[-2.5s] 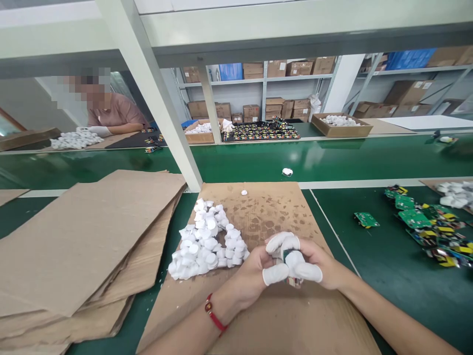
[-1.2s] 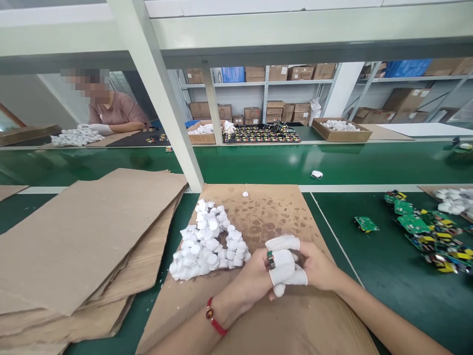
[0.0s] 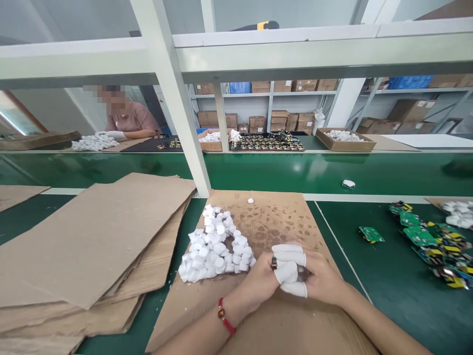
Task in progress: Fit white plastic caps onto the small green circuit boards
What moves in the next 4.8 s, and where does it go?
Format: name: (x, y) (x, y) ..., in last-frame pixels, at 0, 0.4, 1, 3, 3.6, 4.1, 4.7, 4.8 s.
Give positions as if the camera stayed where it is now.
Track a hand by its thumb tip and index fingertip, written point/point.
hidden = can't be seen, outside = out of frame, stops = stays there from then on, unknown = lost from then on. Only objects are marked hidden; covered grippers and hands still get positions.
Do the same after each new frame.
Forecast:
small green circuit board: hidden (257, 221) (301, 190) stops
white plastic cap: hidden (262, 220) (305, 188) stops
small green circuit board: hidden hidden hidden (289, 318) (288, 318) (287, 318) (282, 277) (279, 269)
white plastic cap: hidden hidden hidden hidden hidden (202, 222) (275, 207) (292, 213)
left hand: (305, 269)/(296, 283) (273, 236)/(290, 234) (301, 274)/(307, 264) (315, 321)/(315, 327) (315, 325)/(317, 330) (312, 321)/(310, 326) (280, 244)/(303, 273) (273, 238)/(296, 257)
right hand: (281, 285)/(269, 256) (287, 226)/(289, 213) (301, 195)/(304, 186) (228, 236)/(229, 240) (213, 217)/(197, 222) (214, 232)/(215, 231) (278, 200)/(277, 196) (293, 205)/(292, 204)

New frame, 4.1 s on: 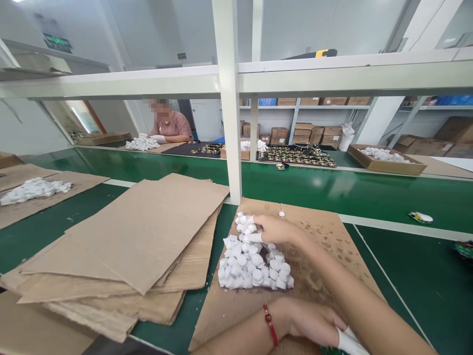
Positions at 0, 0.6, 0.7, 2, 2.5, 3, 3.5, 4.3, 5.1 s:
small green circuit board: (330, 350) (325, 301) (321, 291) (342, 277) (341, 279) (333, 285) (332, 283) (328, 284) (340, 275)
white plastic cap: (242, 227) (319, 223) (338, 233) (347, 263) (339, 257) (347, 251) (344, 251) (354, 286) (360, 277)
left hand: outside (322, 264)/(351, 303) (314, 256)/(342, 282) (343, 276)/(352, 274) (349, 281)/(357, 272) (335, 294)/(343, 270) (337, 295)/(337, 272) (347, 307)/(338, 269) (350, 277)/(347, 273)
right hand: (253, 239)/(255, 238) (324, 217)/(321, 212) (339, 224)/(336, 223) (345, 263)/(342, 264) (338, 260)/(326, 250) (353, 247)/(347, 243) (349, 248)/(341, 248) (350, 288)/(343, 289) (363, 268)/(340, 260)

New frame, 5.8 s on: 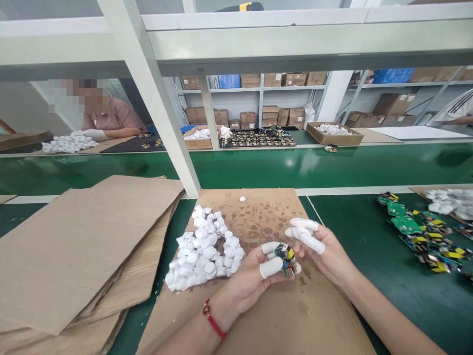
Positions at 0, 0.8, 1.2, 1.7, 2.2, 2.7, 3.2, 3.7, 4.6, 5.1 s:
small green circuit board: (287, 258) (290, 270) (290, 268) (295, 281) (295, 281) (294, 274) (292, 275) (302, 298) (303, 295) (293, 276)
white plastic cap: (292, 232) (299, 270) (303, 280) (307, 287) (304, 286) (300, 274) (300, 275) (308, 309) (311, 308) (298, 276)
left hand: (286, 259)/(288, 251) (289, 270)/(300, 257) (291, 295)/(293, 261) (302, 306)/(301, 283) (306, 308)/(304, 269) (303, 286)/(300, 257) (294, 279)/(300, 259) (306, 337)/(299, 289) (308, 335)/(308, 294) (292, 275)/(305, 270)
right hand: (296, 234)/(290, 223) (301, 276)/(288, 258) (307, 287)/(278, 246) (306, 296)/(287, 281) (297, 306)/(286, 294) (288, 296)/(282, 285) (292, 293)/(271, 267) (323, 328)/(295, 319) (326, 294)/(296, 302) (307, 259)/(276, 267)

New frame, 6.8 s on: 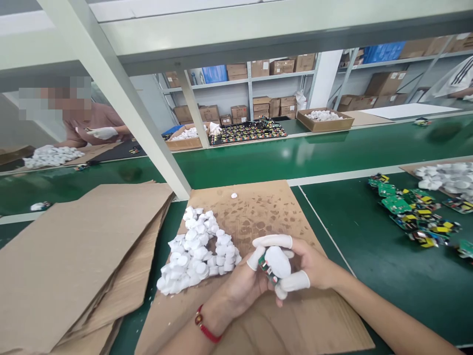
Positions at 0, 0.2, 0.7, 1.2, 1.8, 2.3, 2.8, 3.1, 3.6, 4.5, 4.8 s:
small green circuit board: (271, 267) (267, 271) (262, 274) (262, 275) (260, 277) (258, 279) (260, 282) (258, 280) (256, 282) (263, 282) (263, 282)
white plastic cap: (278, 261) (272, 265) (270, 273) (271, 275) (268, 278) (267, 281) (270, 284) (268, 284) (267, 284) (268, 278) (268, 278)
left hand: (264, 241)/(285, 268) (264, 243)/(293, 272) (299, 301)/(297, 279) (301, 303)/(294, 280) (297, 301)/(273, 288) (299, 304)/(276, 288) (302, 308)/(284, 291) (295, 294)/(289, 285) (297, 296)/(273, 295) (260, 252)/(292, 262) (264, 255)/(286, 263)
right hand: (282, 298)/(257, 246) (277, 294)/(259, 252) (276, 305)/(257, 270) (271, 305)/(258, 275) (271, 299)/(258, 278) (271, 296)/(261, 284) unknown

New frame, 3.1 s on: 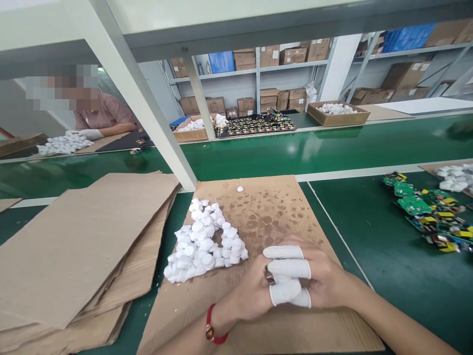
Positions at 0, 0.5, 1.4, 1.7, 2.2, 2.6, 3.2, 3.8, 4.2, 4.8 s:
small green circuit board: (273, 277) (271, 279) (280, 280) (279, 280) (268, 269) (251, 257) (268, 195) (293, 166) stops
white plastic cap: (285, 282) (285, 282) (287, 277) (285, 276) (269, 261) (252, 249) (269, 192) (293, 162) stops
left hand: (306, 292)/(298, 281) (309, 294)/(282, 291) (269, 247)/(301, 258) (274, 250)/(295, 258) (264, 229)/(279, 267) (258, 225)/(278, 245) (272, 234)/(280, 226) (297, 271)/(298, 252) (300, 277)/(300, 255) (291, 265)/(294, 248)
right hand: (282, 288)/(272, 283) (282, 291)/(272, 283) (311, 306)/(267, 263) (296, 301)/(269, 256) (286, 259)/(276, 244) (283, 241)/(276, 228) (275, 200)/(274, 186) (321, 177)/(322, 170) (386, 188)/(392, 184) (373, 181)/(394, 172)

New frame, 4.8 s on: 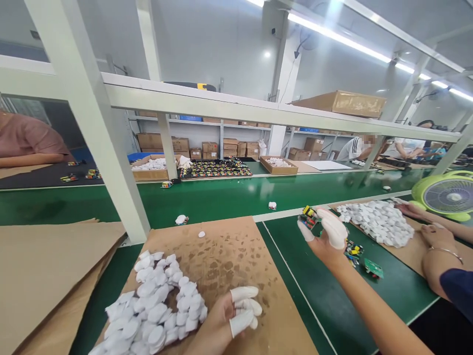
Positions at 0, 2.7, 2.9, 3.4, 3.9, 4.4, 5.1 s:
small green circuit board: (310, 217) hidden (243, 310) (235, 293) (232, 297) (232, 300) (238, 299)
white plastic cap: hidden (225, 255) (235, 253) (257, 258) (251, 273) (247, 281) (257, 249)
right hand: (302, 222)/(310, 215) (224, 249)/(221, 242) (240, 256)/(238, 247) (251, 261)/(253, 260) (249, 273)/(238, 262) (244, 281)/(235, 275) (256, 252)/(254, 246)

